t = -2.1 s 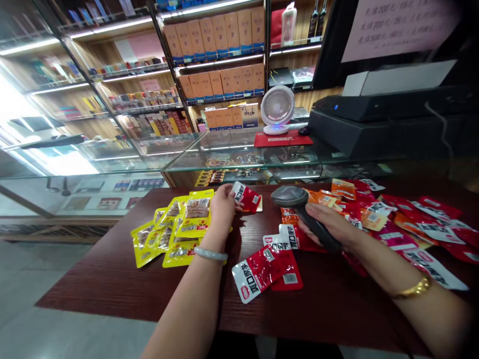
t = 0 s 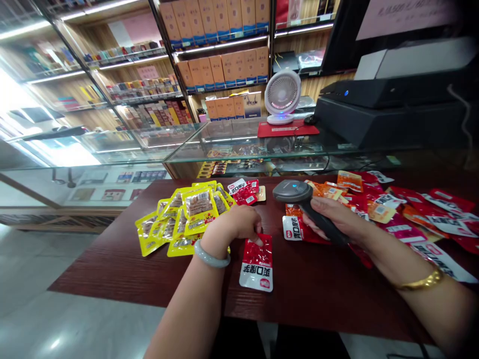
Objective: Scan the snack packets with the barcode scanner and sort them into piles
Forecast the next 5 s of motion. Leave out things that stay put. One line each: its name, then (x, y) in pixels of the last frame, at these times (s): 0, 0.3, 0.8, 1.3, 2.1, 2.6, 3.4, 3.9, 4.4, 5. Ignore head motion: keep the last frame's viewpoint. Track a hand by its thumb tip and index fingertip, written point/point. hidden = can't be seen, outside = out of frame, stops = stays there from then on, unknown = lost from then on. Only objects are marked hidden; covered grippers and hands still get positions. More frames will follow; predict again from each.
black barcode scanner: (305, 204) (305, 204) (302, 212) (311, 202) (318, 197) (317, 196) (322, 193) (316, 200) (321, 195) (339, 185)
red and white snack packet: (257, 262) (263, 227) (255, 194) (256, 193) (272, 203) (272, 203) (272, 203) (272, 203) (272, 203) hidden
red and white snack packet: (301, 229) (301, 229) (301, 229) (301, 229) (263, 192) (263, 191) (252, 194) hidden hidden hidden
orange snack packet: (293, 210) (293, 210) (293, 210) (293, 210) (293, 210) (293, 210) (313, 220) (271, 186) (265, 196) (275, 206)
left hand: (260, 246)/(260, 236) (257, 208)/(254, 207) (248, 190)/(250, 190) (249, 186)/(244, 176) (263, 201)/(252, 192) (262, 200)/(250, 193) (295, 212)/(286, 194) (258, 186)/(247, 179) (249, 181)/(239, 171) (304, 199)/(286, 189)
right hand: (307, 200)/(308, 215) (308, 201)/(310, 215) (308, 210)/(305, 223) (317, 200)/(316, 214) (324, 193)/(323, 208) (323, 192)/(318, 203) (329, 187)/(322, 200) (319, 196)/(313, 207) (325, 191)/(318, 201) (341, 179)/(335, 193)

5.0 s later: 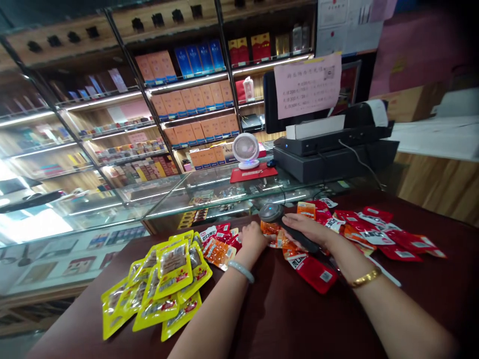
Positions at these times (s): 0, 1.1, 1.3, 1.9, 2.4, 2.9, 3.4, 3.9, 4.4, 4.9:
black barcode scanner: (284, 222) (282, 227) (280, 229) (283, 225) (283, 226) (312, 242) (315, 278) (302, 288) (301, 286) (307, 281)
orange snack packet: (272, 233) (235, 231) (243, 232) (231, 228) (246, 222) stops
orange snack packet: hidden hidden hidden hidden hidden (278, 219) (286, 221) (276, 228) (242, 223) (239, 222)
left hand: (273, 235)/(258, 229) (239, 233)/(232, 230) (246, 237)/(239, 232) (234, 230)/(225, 225) (286, 250)/(275, 230) (280, 243)/(278, 231) (288, 240)/(285, 234) (271, 226)/(270, 225) (245, 227)/(241, 220) (286, 223)/(279, 211)
right hand: (282, 218)/(286, 228) (282, 219)/(286, 236) (278, 226)/(280, 235) (281, 223)/(284, 231) (281, 223)/(287, 232) (307, 233)/(306, 245) (314, 279)/(310, 282) (301, 290)/(295, 288) (302, 289)/(294, 289) (308, 281)/(298, 282)

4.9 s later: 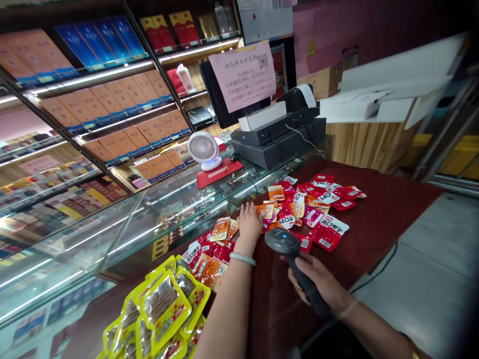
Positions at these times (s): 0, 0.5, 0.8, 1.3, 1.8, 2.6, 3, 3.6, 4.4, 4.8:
orange snack packet: (263, 211) (266, 226) (264, 230) (263, 234) (262, 233) (225, 248) (225, 248) (225, 248) (225, 248) hidden
magenta snack packet: hidden hidden hidden hidden hidden (266, 233) (260, 236) (225, 235) (216, 239) (216, 239)
orange snack packet: hidden hidden hidden hidden hidden hidden hidden (265, 228) (269, 223) (260, 218)
left hand: (263, 213)/(253, 204) (264, 231)/(256, 221) (260, 238)/(250, 230) (259, 243)/(252, 234) (256, 243)/(251, 233) (266, 242)/(257, 236) (260, 243)/(250, 235) (229, 239)/(216, 232) (263, 211)/(266, 216) (252, 225)/(252, 221)
right hand: (294, 259)/(287, 262) (294, 259)/(287, 261) (294, 260)/(289, 263) (295, 265)/(288, 265) (293, 266)/(288, 268) (297, 263)/(292, 267) (298, 261)/(296, 270) (297, 263)/(293, 269) stops

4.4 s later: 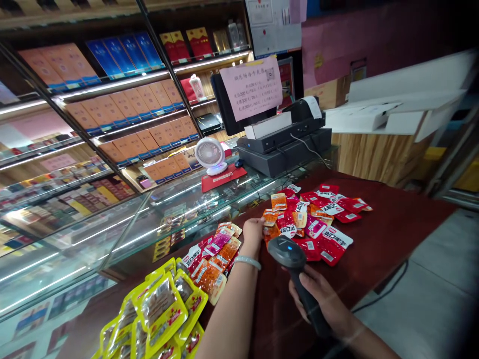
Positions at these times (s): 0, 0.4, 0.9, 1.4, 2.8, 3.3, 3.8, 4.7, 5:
black barcode scanner: (296, 272) (295, 275) (293, 280) (294, 276) (296, 281) (326, 282) (348, 309) (328, 309) (336, 305)
orange snack packet: (270, 231) (261, 226) (256, 230) (214, 249) stops
orange snack packet: (271, 216) (271, 216) (271, 216) (271, 216) (238, 246) (246, 249) stops
red and white snack packet: (308, 248) (308, 248) (308, 248) (308, 248) (308, 248) (289, 247) (297, 255) (262, 278) (253, 285)
left hand: (265, 218)/(268, 223) (253, 232)/(253, 227) (243, 235)/(245, 231) (249, 237)/(242, 232) (239, 249)/(230, 243) (284, 249)/(282, 237) (291, 270)/(276, 252) (249, 249)/(239, 239) (287, 228)/(272, 229)
right hand: (297, 272)/(291, 276) (297, 275)/(292, 279) (296, 283)/(289, 283) (297, 276)/(289, 276) (299, 286)/(292, 287) (330, 288)/(323, 301) (351, 313)/(348, 331) (336, 311)/(316, 301) (344, 310)/(326, 299)

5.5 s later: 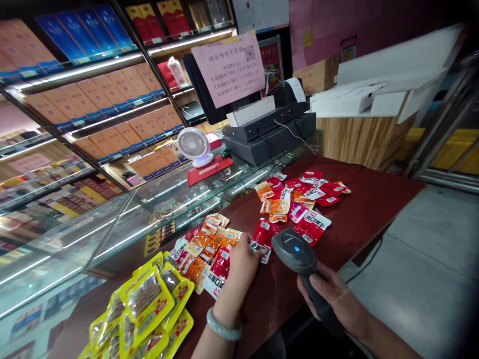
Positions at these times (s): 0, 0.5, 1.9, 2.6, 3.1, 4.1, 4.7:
black barcode scanner: (305, 272) (295, 285) (326, 301) (309, 277) (321, 272) (318, 285) (325, 277)
red and white snack packet: (263, 239) (238, 254) (228, 262) hidden hidden hidden hidden
red and white snack packet: (313, 227) (313, 227) (281, 238) (222, 250) stops
orange snack packet: (278, 207) (278, 207) (278, 207) (278, 207) (280, 215) (264, 242) (210, 273)
left hand: (262, 250)/(253, 243) (237, 267)/(228, 262) (272, 237)/(270, 237) (262, 214)/(255, 211) (276, 222)/(270, 222) (259, 243)/(249, 236) (280, 214)/(265, 207)
right hand: (306, 275)/(304, 285) (297, 288)/(294, 293) (332, 305)/(314, 294) (317, 279)/(299, 267) (327, 272)/(312, 266) (322, 286)/(316, 291) (330, 281)/(320, 283)

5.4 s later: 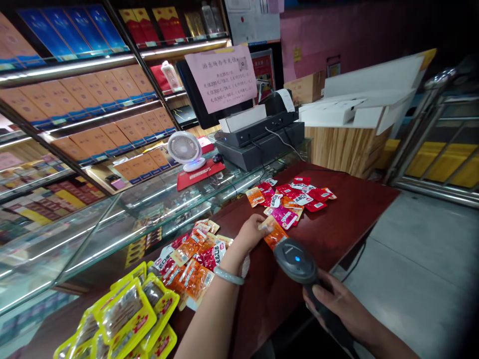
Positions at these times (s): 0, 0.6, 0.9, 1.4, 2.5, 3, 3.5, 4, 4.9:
black barcode scanner: (308, 283) (316, 289) (329, 295) (305, 300) (283, 222) (286, 228) (282, 241) (296, 225) (285, 234)
orange snack packet: (272, 232) (285, 240) (285, 248) (261, 237) (243, 247) stops
orange snack packet: (255, 196) (255, 196) (255, 196) (255, 196) hidden (255, 215) (200, 231) (200, 231) hidden
red and white snack packet: hidden hidden hidden (267, 196) (267, 196) (267, 196) (267, 196) (264, 198) (220, 244)
left hand: (272, 229)/(266, 222) (290, 243)/(293, 232) (281, 248)/(278, 240) (259, 234)/(254, 232) unknown
right hand: (311, 286)/(298, 274) (319, 291)/(314, 300) (332, 298)/(318, 290) (309, 305)/(302, 301) (282, 219)/(277, 224) (287, 222)/(275, 228) (285, 236)/(276, 241) (296, 220)/(287, 226) (287, 230)/(280, 235)

